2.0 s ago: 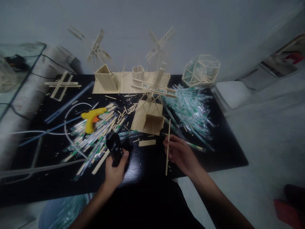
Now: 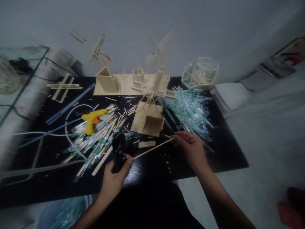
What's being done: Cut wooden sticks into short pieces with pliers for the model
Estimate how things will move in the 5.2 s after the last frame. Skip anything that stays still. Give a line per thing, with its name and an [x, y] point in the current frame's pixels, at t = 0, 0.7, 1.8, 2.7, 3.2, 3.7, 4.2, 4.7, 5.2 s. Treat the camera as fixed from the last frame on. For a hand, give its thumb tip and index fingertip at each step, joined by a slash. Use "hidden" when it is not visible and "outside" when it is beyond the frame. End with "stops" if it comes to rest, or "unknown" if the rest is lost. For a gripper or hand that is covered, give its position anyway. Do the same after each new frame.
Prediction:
black cutting pliers: [119, 152] [128, 155] [136, 155] stops
long wooden stick: [153, 149] [141, 165] hidden hidden hidden hidden hidden hidden hidden
left hand: [131, 158]/[129, 161] [136, 160]/[135, 163] [133, 162]/[133, 156] [131, 163]/[132, 161] [127, 165]/[131, 158] stops
right hand: [174, 136]/[174, 134] [140, 167]/[140, 168] [148, 150]/[148, 157] [148, 148]/[149, 159] [148, 149]/[150, 159] [147, 148]/[151, 162] [146, 147]/[151, 161] [145, 150]/[148, 156] [146, 151]/[148, 157]

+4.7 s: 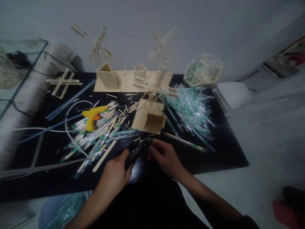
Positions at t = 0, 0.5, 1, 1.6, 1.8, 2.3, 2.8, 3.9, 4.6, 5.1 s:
black cutting pliers: [137, 152] [137, 154] [137, 154] [137, 153] [137, 152] [137, 153] [128, 155] [136, 152] [138, 153] [118, 145]
left hand: [128, 161]/[131, 157] [129, 162]/[132, 157] [129, 161]/[132, 156] [128, 163]/[131, 159] [128, 163]/[130, 160] [128, 163]/[130, 160] [129, 159]/[128, 163] [125, 162]/[127, 157] [127, 162]/[129, 157] [127, 155]/[123, 163]
right hand: [146, 147]/[149, 154] [147, 148]/[150, 154] [147, 148]/[149, 157] [148, 148]/[149, 156] [148, 148]/[149, 156] [147, 148]/[149, 156] [146, 147]/[148, 155] [146, 146]/[147, 156] [148, 145]/[148, 156] [132, 151]/[130, 151]

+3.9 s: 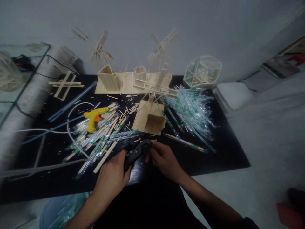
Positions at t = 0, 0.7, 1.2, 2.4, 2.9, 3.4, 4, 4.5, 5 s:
black cutting pliers: [137, 153] [139, 154] [119, 146] [92, 141] [80, 142] [85, 139] [117, 122] [151, 116] [158, 131]
long wooden stick: hidden hidden [148, 168] [130, 152] [119, 152] [122, 156] [134, 154] [151, 140] hidden
short wooden stick piece: hidden hidden hidden hidden hidden [146, 146] [142, 160] [151, 147] hidden
left hand: [126, 163]/[128, 157] [128, 163]/[130, 158] [128, 155]/[124, 164] [115, 150]/[114, 150] [106, 146]/[105, 152] [110, 146]/[107, 149] [131, 136]/[124, 139] [153, 132]/[149, 131] [155, 143]/[153, 141]
right hand: [147, 147]/[147, 157] [148, 146]/[149, 157] [133, 152]/[131, 151] [153, 152]/[157, 153] [151, 147]/[148, 151] [151, 147]/[146, 149] [140, 162]/[139, 162] [149, 149]/[149, 149] [151, 147]/[150, 147]

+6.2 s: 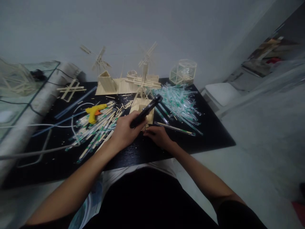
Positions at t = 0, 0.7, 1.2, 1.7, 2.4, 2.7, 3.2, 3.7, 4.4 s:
black cutting pliers: [146, 111] [123, 131] [134, 133] [134, 133] [135, 133] [127, 136] [129, 142] [131, 142] [136, 144]
long wooden stick: [146, 123] [143, 123] [141, 122] [141, 122] [142, 122] [141, 131] [143, 137] [142, 134] [140, 135]
left hand: [145, 122]/[142, 121] [118, 139]/[115, 132] [126, 140]/[123, 131] [122, 141]/[123, 140] [120, 141]/[122, 140] [127, 139]/[121, 138] [131, 142]/[123, 149] [132, 143]/[125, 150] [130, 147]/[126, 152]
right hand: [144, 134]/[143, 135] [144, 135]/[143, 123] [145, 135]/[143, 124] [145, 135]/[143, 127] [144, 135]/[144, 128] [151, 138]/[151, 136] [146, 141]/[145, 142] [145, 144]/[146, 146] [146, 149]/[147, 155]

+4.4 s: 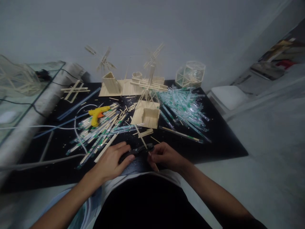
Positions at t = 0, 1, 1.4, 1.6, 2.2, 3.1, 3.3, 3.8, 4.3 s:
black cutting pliers: [139, 150] [125, 147] [130, 122] [134, 121] [137, 123] [146, 132] [145, 133] [134, 131] [132, 140]
long wooden stick: [144, 142] [153, 145] [142, 144] [143, 144] hidden hidden hidden hidden hidden
left hand: [133, 154]/[129, 159] [128, 147]/[121, 155] [140, 133]/[137, 134] [142, 132]/[139, 134] [141, 130]/[138, 131] [143, 137]/[145, 135] [144, 137]/[144, 137] [131, 137]/[131, 134] [125, 148]/[123, 141]
right hand: [151, 159]/[152, 164] [147, 137]/[147, 142] [138, 156]/[140, 161] [140, 159]/[141, 164] [150, 138]/[150, 136] [145, 140]/[143, 139] stops

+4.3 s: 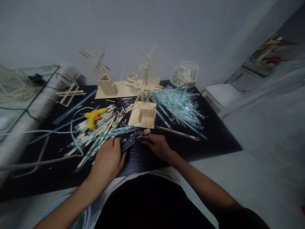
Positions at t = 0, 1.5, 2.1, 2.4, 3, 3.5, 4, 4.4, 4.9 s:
black cutting pliers: [130, 141] [120, 142] [124, 149] [127, 149] [129, 150] [131, 151] [127, 139] [127, 141] [126, 142]
left hand: [123, 149]/[121, 142] [121, 145]/[115, 143] [125, 149]/[121, 156] [127, 150]/[123, 157] [129, 151]/[125, 156] [130, 152]/[126, 159] [125, 142]/[121, 158] [126, 145]/[122, 158] [133, 150]/[134, 155]
right hand: [142, 142]/[141, 141] [145, 143]/[144, 143] [146, 141]/[144, 142] [141, 148]/[140, 148] [143, 147]/[145, 155] [144, 149]/[148, 158] [141, 145]/[141, 148] [141, 146]/[141, 144] [143, 145]/[146, 144]

